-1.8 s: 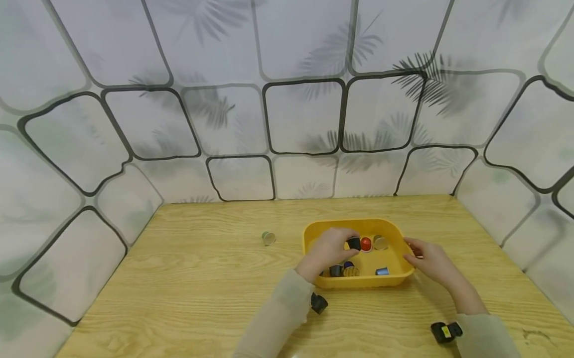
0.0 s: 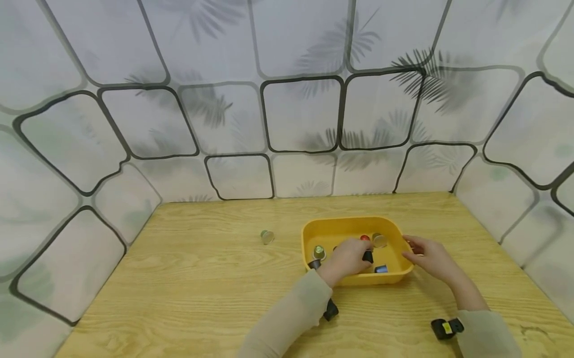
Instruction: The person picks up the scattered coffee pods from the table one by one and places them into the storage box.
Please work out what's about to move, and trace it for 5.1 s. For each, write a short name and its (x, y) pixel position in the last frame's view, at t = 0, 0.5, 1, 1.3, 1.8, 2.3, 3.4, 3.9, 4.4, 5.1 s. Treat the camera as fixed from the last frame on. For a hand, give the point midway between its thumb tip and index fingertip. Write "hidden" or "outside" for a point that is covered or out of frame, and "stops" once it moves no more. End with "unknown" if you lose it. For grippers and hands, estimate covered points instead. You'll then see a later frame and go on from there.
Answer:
black coffee pod: (368, 257) (367, 260) (366, 262) stops

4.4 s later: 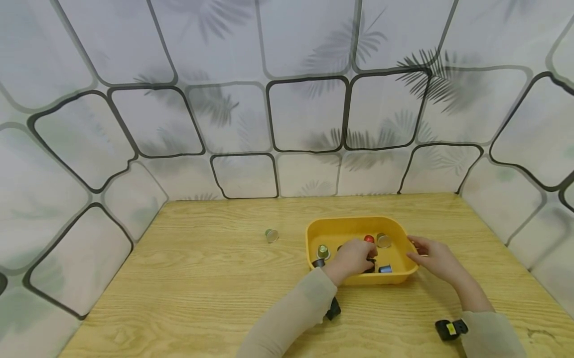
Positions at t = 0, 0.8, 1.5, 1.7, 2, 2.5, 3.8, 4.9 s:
left hand: (375, 260) (378, 252) (343, 231) (331, 228) (318, 226) (304, 226) (274, 227) (272, 233)

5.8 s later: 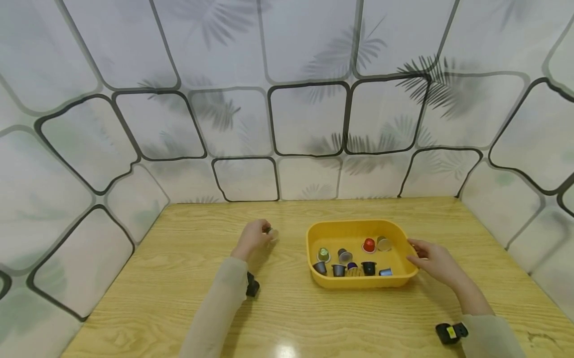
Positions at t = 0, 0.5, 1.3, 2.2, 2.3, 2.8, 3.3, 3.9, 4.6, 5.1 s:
gray-green coffee pod: (272, 233) (276, 227) (303, 223) (327, 230) (329, 231) (331, 237) (332, 240) (334, 244) stops
left hand: (273, 231) (278, 226) (305, 221) (328, 229) (329, 230) (332, 237) (333, 242) (334, 245) stops

